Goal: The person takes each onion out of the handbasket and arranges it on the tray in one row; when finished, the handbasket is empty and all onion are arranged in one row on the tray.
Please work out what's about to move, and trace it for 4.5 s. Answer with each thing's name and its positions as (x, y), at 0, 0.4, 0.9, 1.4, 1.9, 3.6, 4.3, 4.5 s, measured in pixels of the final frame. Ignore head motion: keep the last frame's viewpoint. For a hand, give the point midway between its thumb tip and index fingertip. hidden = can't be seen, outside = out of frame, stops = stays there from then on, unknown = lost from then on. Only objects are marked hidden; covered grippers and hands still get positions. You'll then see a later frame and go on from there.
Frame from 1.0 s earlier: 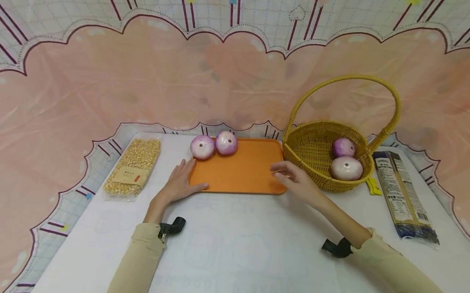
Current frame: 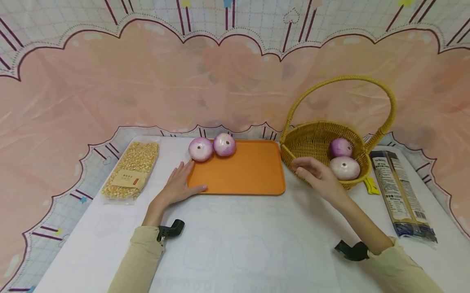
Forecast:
purple peeled onion: (341, 148) (341, 148) (341, 148) (341, 148) (341, 148) (323, 153) (319, 151) (318, 150)
right hand: (290, 167) (292, 166) (305, 149) (312, 133) (318, 129) (309, 142) (304, 145) (303, 145)

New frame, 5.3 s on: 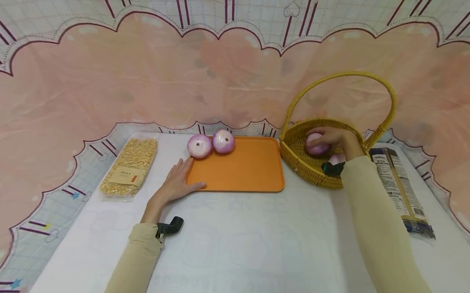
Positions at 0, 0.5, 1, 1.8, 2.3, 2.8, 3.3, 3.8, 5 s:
purple peeled onion: (317, 144) (319, 132) (316, 127) (301, 138) (290, 143) (278, 146) (268, 150) (263, 149) (249, 137)
right hand: (302, 140) (305, 126) (303, 117) (288, 129) (275, 135) (264, 142) (254, 144) (250, 142) (239, 128)

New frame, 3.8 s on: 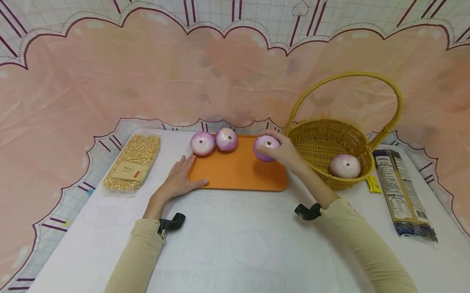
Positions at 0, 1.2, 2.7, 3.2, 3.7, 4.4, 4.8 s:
purple peeled onion: (267, 148) (253, 136) (250, 136) (250, 138) (249, 139) stops
right hand: (254, 141) (243, 126) (241, 127) (241, 130) (241, 131) (241, 130) (243, 128)

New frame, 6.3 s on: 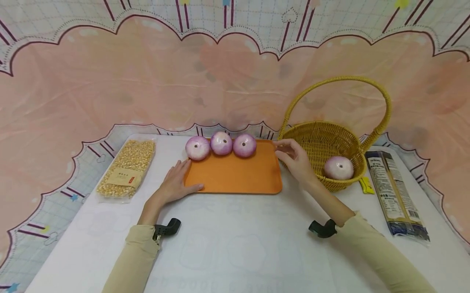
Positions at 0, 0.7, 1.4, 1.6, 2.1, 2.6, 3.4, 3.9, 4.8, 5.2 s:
pale pink peeled onion: (339, 168) (339, 168) (339, 168) (339, 168) (339, 168) (339, 168) (339, 168) (339, 168) (330, 166) (326, 165)
right hand: (270, 148) (284, 152) (307, 150) (310, 152) (313, 155) (313, 157) (318, 153) (317, 156) (316, 162) (312, 163)

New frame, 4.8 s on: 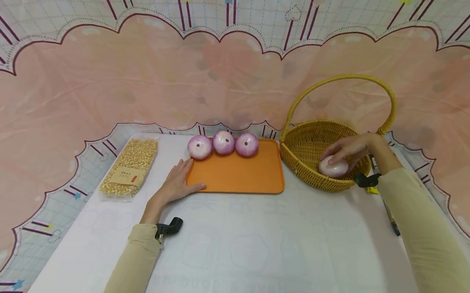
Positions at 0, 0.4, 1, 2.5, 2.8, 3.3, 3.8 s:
pale pink peeled onion: (333, 166) (329, 165) (325, 163) (316, 138) (311, 139) (293, 145) (275, 147)
right hand: (319, 162) (315, 162) (311, 160) (305, 132) (300, 134) (283, 139) (264, 143)

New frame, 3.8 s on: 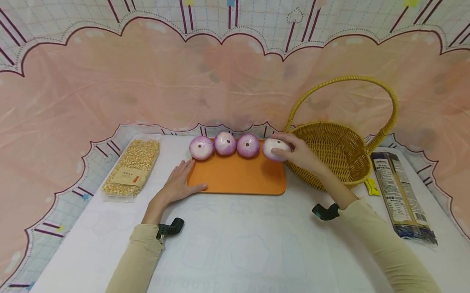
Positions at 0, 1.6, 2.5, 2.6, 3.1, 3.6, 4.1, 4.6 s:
pale pink peeled onion: (277, 149) (263, 148) stops
right hand: (266, 144) (256, 142) (257, 138) stops

